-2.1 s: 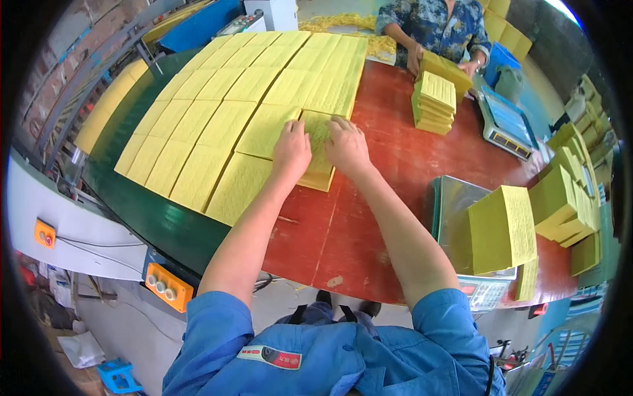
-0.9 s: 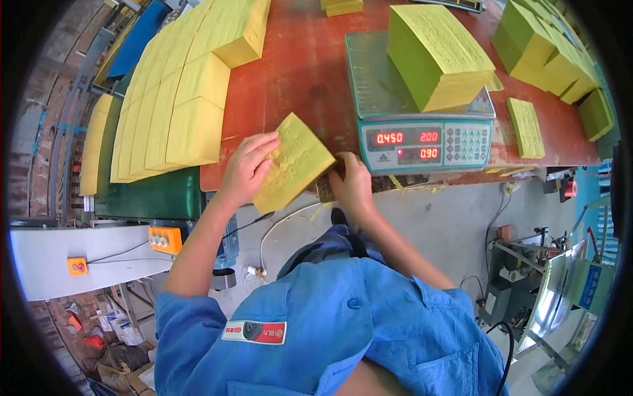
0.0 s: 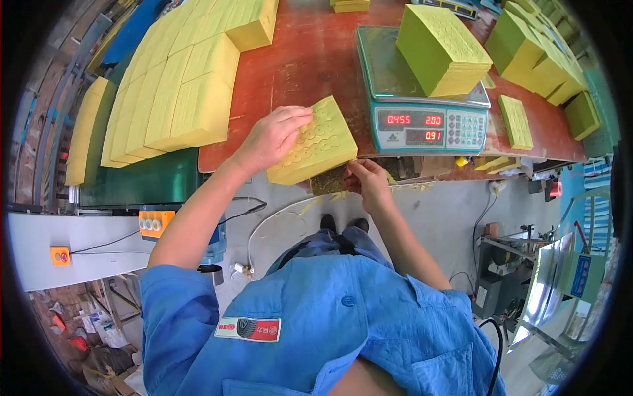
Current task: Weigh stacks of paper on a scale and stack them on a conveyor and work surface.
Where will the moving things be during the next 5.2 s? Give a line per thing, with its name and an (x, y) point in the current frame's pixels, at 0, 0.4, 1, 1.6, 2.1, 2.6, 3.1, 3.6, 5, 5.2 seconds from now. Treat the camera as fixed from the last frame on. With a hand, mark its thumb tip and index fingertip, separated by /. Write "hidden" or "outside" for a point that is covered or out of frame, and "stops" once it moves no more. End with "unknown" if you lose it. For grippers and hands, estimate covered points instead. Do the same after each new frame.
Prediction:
yellow paper stack: (315, 143) (318, 142) (308, 152) (292, 172) (301, 147) (470, 1) (462, 10) (451, 11) outside outside
left hand: (294, 132)/(309, 118) (296, 132)/(313, 120) (276, 175)/(261, 152) (278, 190)/(285, 180) (272, 184)/(273, 153) outside outside/(429, 10) (414, 2)/(412, 12) (395, 58)/(384, 41) (393, 71)/(386, 53)
right hand: (351, 162)/(349, 167) (344, 222)/(343, 221) (354, 168)/(339, 166) (351, 179)/(329, 174) (359, 164)/(346, 153) (506, 24)/(478, 23) (490, 27)/(464, 33) (489, 35)/(464, 37) (501, 93)/(483, 75) (501, 105)/(482, 87)

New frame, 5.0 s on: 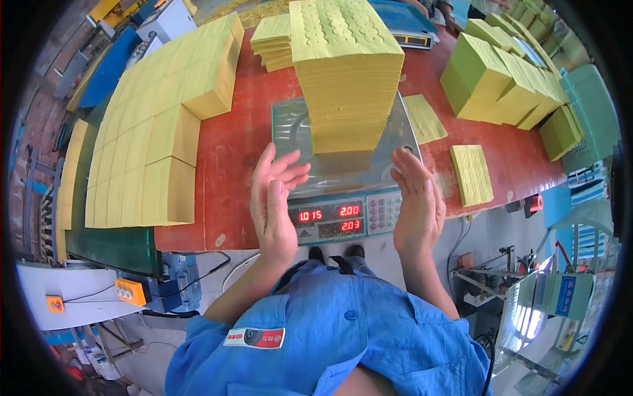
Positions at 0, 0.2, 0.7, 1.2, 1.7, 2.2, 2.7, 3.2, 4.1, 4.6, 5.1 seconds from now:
yellow paper stack: (346, 54) (346, 54) (346, 54) (346, 54) (346, 54) (346, 54) (352, 86) (354, 114) (472, 165) (554, 174) (553, 149)
yellow paper stack: (346, 127) (346, 127) (346, 127) (346, 127) (346, 127) (346, 127) (357, 165) (357, 197) hidden hidden hidden
left hand: (272, 179)/(273, 145) (270, 195)/(274, 162) (279, 213)/(290, 177) (285, 218)/(300, 184) (283, 189)/(300, 162) (262, 111)/(268, 86) (306, 123)/(313, 112) (276, 120)/(302, 74) (486, 233)/(507, 173) (559, 192)/(575, 179) (564, 165)/(564, 151)
right hand: (427, 179)/(408, 154) (424, 196)/(403, 171) (425, 211)/(403, 187) (423, 216)/(399, 193) (421, 200)/(397, 179) (428, 126)/(404, 108) (406, 134)/(389, 116) (414, 195)/(407, 179) (434, 215)/(421, 191) (526, 209)/(517, 192) (540, 184)/(531, 177)

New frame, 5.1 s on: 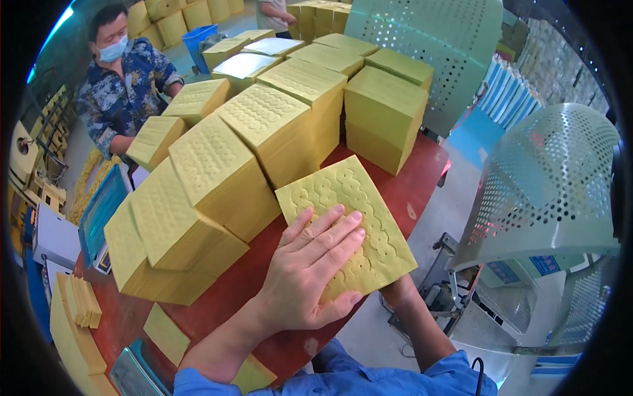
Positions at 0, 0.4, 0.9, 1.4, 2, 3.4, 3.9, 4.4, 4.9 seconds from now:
yellow paper stack: (346, 228) (364, 171) (372, 160) (365, 133) (367, 139) stops
yellow paper stack: (91, 360) (91, 360) (91, 360) (91, 360) (91, 360) (91, 360) (91, 360) (87, 356) (97, 344)
left hand: (361, 292)/(359, 236) (382, 210)/(373, 160) (390, 221)/(397, 161) (389, 188)/(402, 137) (389, 204)/(387, 149) unknown
right hand: (385, 250)/(367, 244) (389, 210)/(381, 202) (364, 252)/(378, 241) (374, 215)/(386, 200) (380, 225)/(388, 211) unknown

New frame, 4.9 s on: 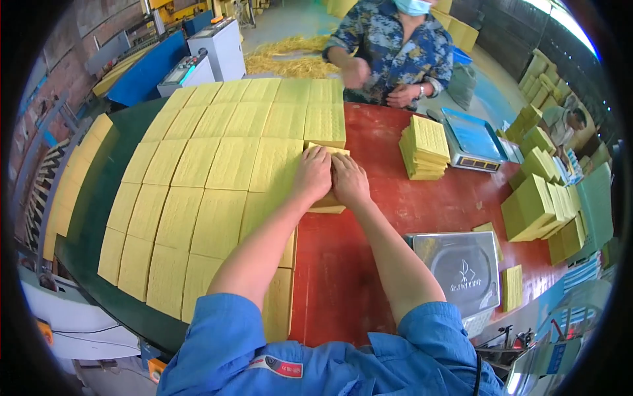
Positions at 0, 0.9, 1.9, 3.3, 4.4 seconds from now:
yellow paper stack: (327, 180) (332, 205) (358, 358) (459, 262) (479, 275)
left hand: (327, 165)/(328, 153) (332, 195)/(333, 182) (362, 366)/(364, 346) (424, 276)/(424, 266) (393, 323)/(395, 322)
right hand: (336, 169)/(335, 154) (341, 186)/(346, 173) (364, 357)/(348, 354) (487, 274)/(492, 258) (447, 320)/(456, 305)

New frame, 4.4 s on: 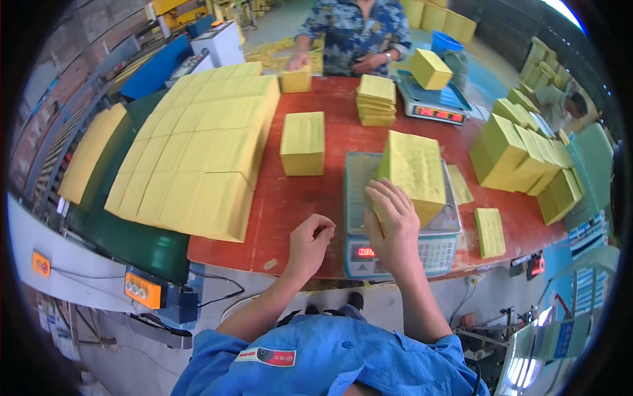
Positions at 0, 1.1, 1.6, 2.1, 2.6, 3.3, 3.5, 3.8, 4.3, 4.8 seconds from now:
yellow paper stack: (303, 143) (309, 154) (289, 250) (293, 259) (289, 275) (271, 259) (275, 260) (281, 276) (309, 255) (399, 162)
left hand: (329, 228)/(330, 227) (298, 156)/(299, 148) (274, 252)/(270, 232) (275, 264)/(283, 260) (264, 279)/(279, 272) (241, 283)/(245, 278) (246, 277)/(251, 269) (253, 291)/(259, 276) (250, 258)/(267, 234) (342, 127)/(362, 127)
right hand: (369, 210)/(372, 189) (305, 129)/(310, 128) (287, 225)/(294, 211) (328, 284)/(331, 274) (319, 293)/(313, 289) (288, 297)/(275, 285) (319, 282)/(303, 275) (339, 277)/(316, 278) (371, 278)/(339, 252) (440, 200)/(415, 185)

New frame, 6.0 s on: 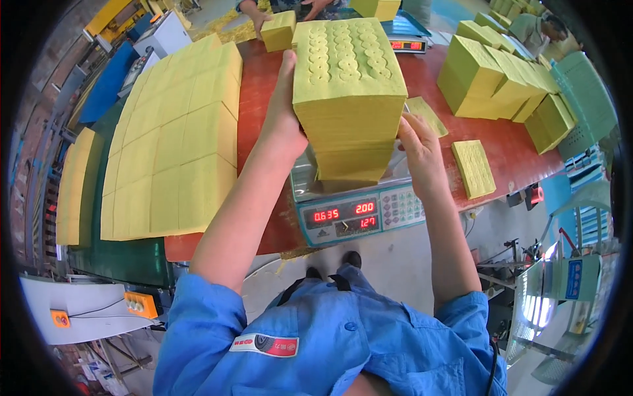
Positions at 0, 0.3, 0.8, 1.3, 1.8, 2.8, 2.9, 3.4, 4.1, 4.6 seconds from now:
yellow paper stack: (351, 160) (354, 161) (347, 156) (350, 155) (350, 155) (348, 161) (356, 169) (361, 185) (392, 193) (523, 177)
yellow paper stack: (348, 84) (351, 83) (342, 78) (343, 83) (343, 83) (334, 85) (341, 88) (368, 98) (396, 133) (533, 149)
left hand: (286, 51)/(322, 52) (298, 98)/(316, 95) (294, 98)/(312, 93) (319, 225)/(332, 221) (322, 249)/(335, 247) (294, 103)/(306, 95) (305, 113)/(315, 104) (372, 59)/(377, 33) (431, 145)/(419, 95) (550, 167)/(550, 132)
right hand: (398, 120)/(388, 112) (401, 95)/(382, 86) (395, 101)/(373, 96) (399, 231)/(393, 211) (398, 252)/(392, 237) (392, 139)/(383, 120) (403, 144)/(394, 123) (409, 197)/(399, 188) (407, 198)/(388, 198) (525, 192)/(513, 187)

